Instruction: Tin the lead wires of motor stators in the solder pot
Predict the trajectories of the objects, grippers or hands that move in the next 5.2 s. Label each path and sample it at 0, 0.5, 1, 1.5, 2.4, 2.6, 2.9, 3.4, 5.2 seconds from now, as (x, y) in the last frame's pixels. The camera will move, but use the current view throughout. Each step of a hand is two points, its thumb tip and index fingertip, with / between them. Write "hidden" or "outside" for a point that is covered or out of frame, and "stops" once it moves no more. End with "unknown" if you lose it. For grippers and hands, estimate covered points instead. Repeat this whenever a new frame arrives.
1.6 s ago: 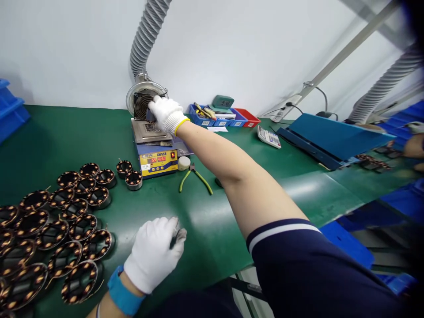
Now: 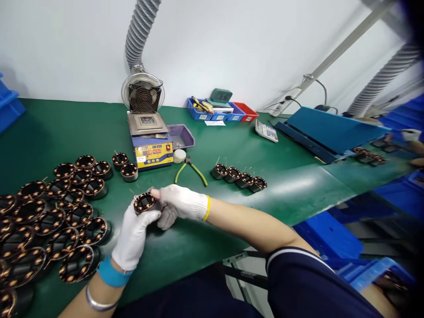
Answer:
copper-wound motor stator: (145, 203) (160, 99) (152, 102) (154, 97) (157, 105) (156, 109) (155, 108) (156, 108) (276, 192)
copper-wound motor stator: (95, 232) (95, 232) (95, 232) (95, 232) (95, 232) (95, 232) (95, 232) (95, 232) (103, 225)
left hand: (158, 207)/(154, 195) (170, 215)/(159, 190) (167, 213)/(156, 190) unknown
right hand: (149, 191)/(152, 209) (163, 113)/(158, 89) (150, 105)/(145, 102) (157, 106)/(153, 88) (155, 114)/(159, 101) stops

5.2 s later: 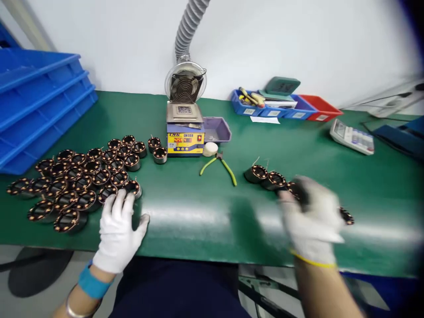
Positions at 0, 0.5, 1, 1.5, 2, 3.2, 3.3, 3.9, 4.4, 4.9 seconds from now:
copper-wound motor stator: hidden (171, 177) (182, 183) (184, 183) (191, 181) (197, 180) (195, 181) (207, 142) (187, 87) (184, 92)
copper-wound motor stator: (132, 189) (175, 162) stops
left hand: (144, 214)/(133, 194) (176, 188)/(167, 163) (186, 190)/(175, 166) (192, 192)/(183, 170) (180, 196)/(173, 198) (173, 200)/(156, 202) (184, 194)/(171, 201) (178, 184)/(172, 184) (180, 191)/(178, 183) (181, 191)/(179, 183)

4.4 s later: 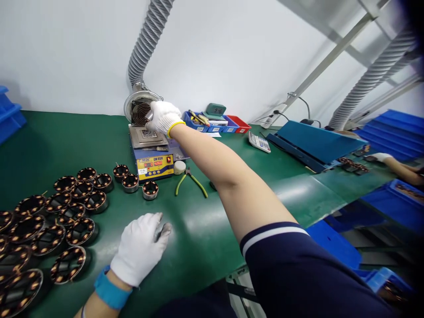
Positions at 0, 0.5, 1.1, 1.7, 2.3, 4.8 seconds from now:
copper-wound motor stator: (152, 116) (149, 119) (147, 141) (143, 214) (149, 121) (265, 209)
copper-wound motor stator: (150, 190) (150, 190) (150, 190) (150, 190) (148, 191) (154, 215)
left hand: (165, 225)/(161, 216) (166, 225)/(162, 216) (156, 213)/(142, 195) (153, 218)/(139, 193) (161, 210)/(155, 190) (174, 221)/(158, 201)
right hand: (149, 124)/(152, 113) (149, 127)/(151, 117) (149, 143)/(153, 135) (139, 205)/(140, 205) (146, 126)/(150, 113) (204, 212)/(199, 195)

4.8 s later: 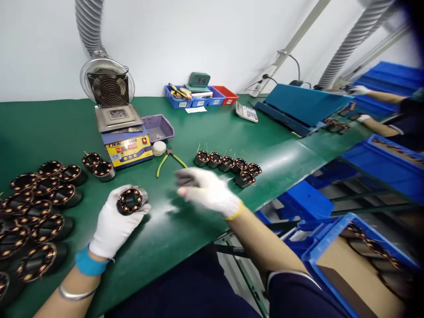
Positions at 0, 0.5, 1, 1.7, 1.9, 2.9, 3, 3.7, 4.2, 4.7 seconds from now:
copper-wound motor stator: (131, 201) (135, 197) (145, 184) (146, 185) (146, 173) (117, 97) (117, 96) (114, 125) (104, 196) (116, 91)
left hand: (149, 204)/(133, 187) (140, 204)/(135, 189) (123, 196)/(126, 196) (111, 202)/(106, 213) (108, 192)/(111, 198) (142, 209)/(136, 197) (142, 209)/(137, 198) (129, 199)/(118, 184) (120, 197)/(105, 182) (128, 191)/(112, 172)
right hand: (179, 191)/(176, 175) (135, 207)/(136, 179) (144, 195)/(146, 170) (144, 196)/(145, 173) (143, 176)/(146, 156) (115, 102)/(119, 97) (115, 102)/(119, 97) (110, 125)/(119, 113) (101, 189)/(105, 191) (118, 103)/(117, 93)

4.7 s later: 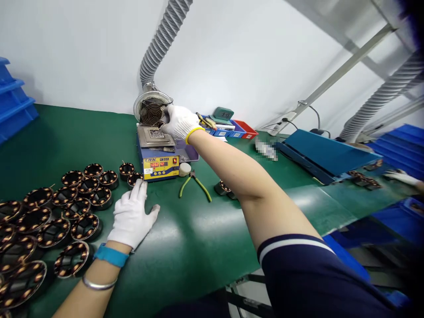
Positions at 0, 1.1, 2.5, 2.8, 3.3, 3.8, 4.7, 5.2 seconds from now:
copper-wound motor stator: (166, 115) (176, 114) (155, 123) (156, 121) (157, 118) (231, 192) (257, 212) (257, 212)
copper-wound motor stator: (135, 179) (135, 179) (135, 184) (137, 189) (150, 202) (151, 205) (153, 211) (166, 215)
left hand: (154, 203)/(144, 182) (154, 204)/(144, 182) (155, 201)/(141, 181) (156, 201)/(144, 185) (164, 205)/(143, 182) unknown
right hand: (165, 124)/(165, 116) (174, 113)/(174, 108) (151, 130)/(159, 117) (151, 127)/(160, 115) (151, 124)/(160, 113) (226, 190)/(216, 187) (161, 215)/(155, 203) (174, 228)/(171, 202)

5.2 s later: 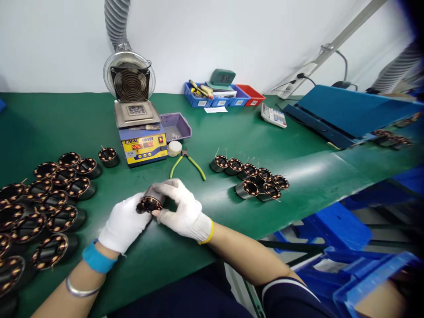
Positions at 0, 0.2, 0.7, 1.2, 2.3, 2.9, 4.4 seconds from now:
copper-wound motor stator: (151, 201) (157, 196) (159, 192) (161, 173) (132, 91) (137, 82) (144, 96)
left hand: (149, 208)/(150, 198) (154, 217)/(146, 225) (155, 207)/(147, 218) unknown
right hand: (155, 213)/(151, 187) (159, 207)/(156, 182) (160, 206)/(160, 179) (161, 179)/(164, 156) (132, 99)/(130, 87) (134, 96)/(134, 79) (141, 101)/(146, 85)

